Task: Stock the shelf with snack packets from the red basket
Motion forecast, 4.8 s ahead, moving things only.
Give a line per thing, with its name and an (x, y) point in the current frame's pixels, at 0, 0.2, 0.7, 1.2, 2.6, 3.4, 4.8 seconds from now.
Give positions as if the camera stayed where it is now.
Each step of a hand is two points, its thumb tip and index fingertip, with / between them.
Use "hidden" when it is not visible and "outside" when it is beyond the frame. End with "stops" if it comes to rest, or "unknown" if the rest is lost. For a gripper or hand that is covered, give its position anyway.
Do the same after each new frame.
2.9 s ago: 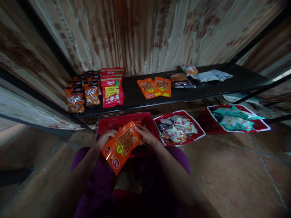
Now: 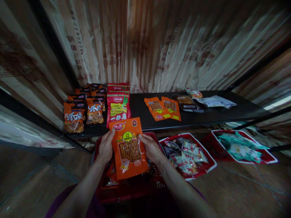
orange snack stick packet: (128, 148) (131, 145) (132, 141) (127, 137) (135, 130) (126, 120) (126, 121)
left hand: (114, 130)/(118, 130) (115, 135)/(116, 133) (122, 136)/(123, 133) (117, 133)/(118, 130) (128, 146)/(130, 141) (122, 137)/(124, 133) (122, 142)/(123, 133)
right hand: (139, 136)/(135, 136) (141, 133)/(138, 134) (142, 133)/(140, 132) (138, 136)/(135, 132) (144, 130)/(142, 127) (138, 137)/(137, 129) (139, 141)/(136, 129)

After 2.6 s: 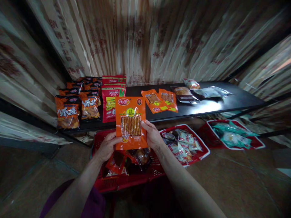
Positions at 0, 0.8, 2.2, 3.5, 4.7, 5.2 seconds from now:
orange snack stick packet: (131, 123) (121, 113) stops
left hand: (124, 139)/(126, 134) (118, 130)/(120, 126) (118, 136)/(119, 127) stops
right hand: (140, 123)/(139, 120) (135, 130)/(133, 122) (135, 133)/(133, 122) (134, 133)/(131, 122) stops

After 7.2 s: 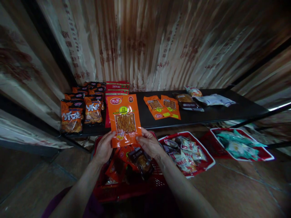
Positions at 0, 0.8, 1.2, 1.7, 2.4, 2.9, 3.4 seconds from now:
left hand: (116, 132)/(117, 131) (117, 134)/(118, 130) (121, 139)/(121, 130) (121, 139)/(121, 130) (120, 136)/(121, 130) (119, 132)/(120, 129) (117, 131)/(118, 127)

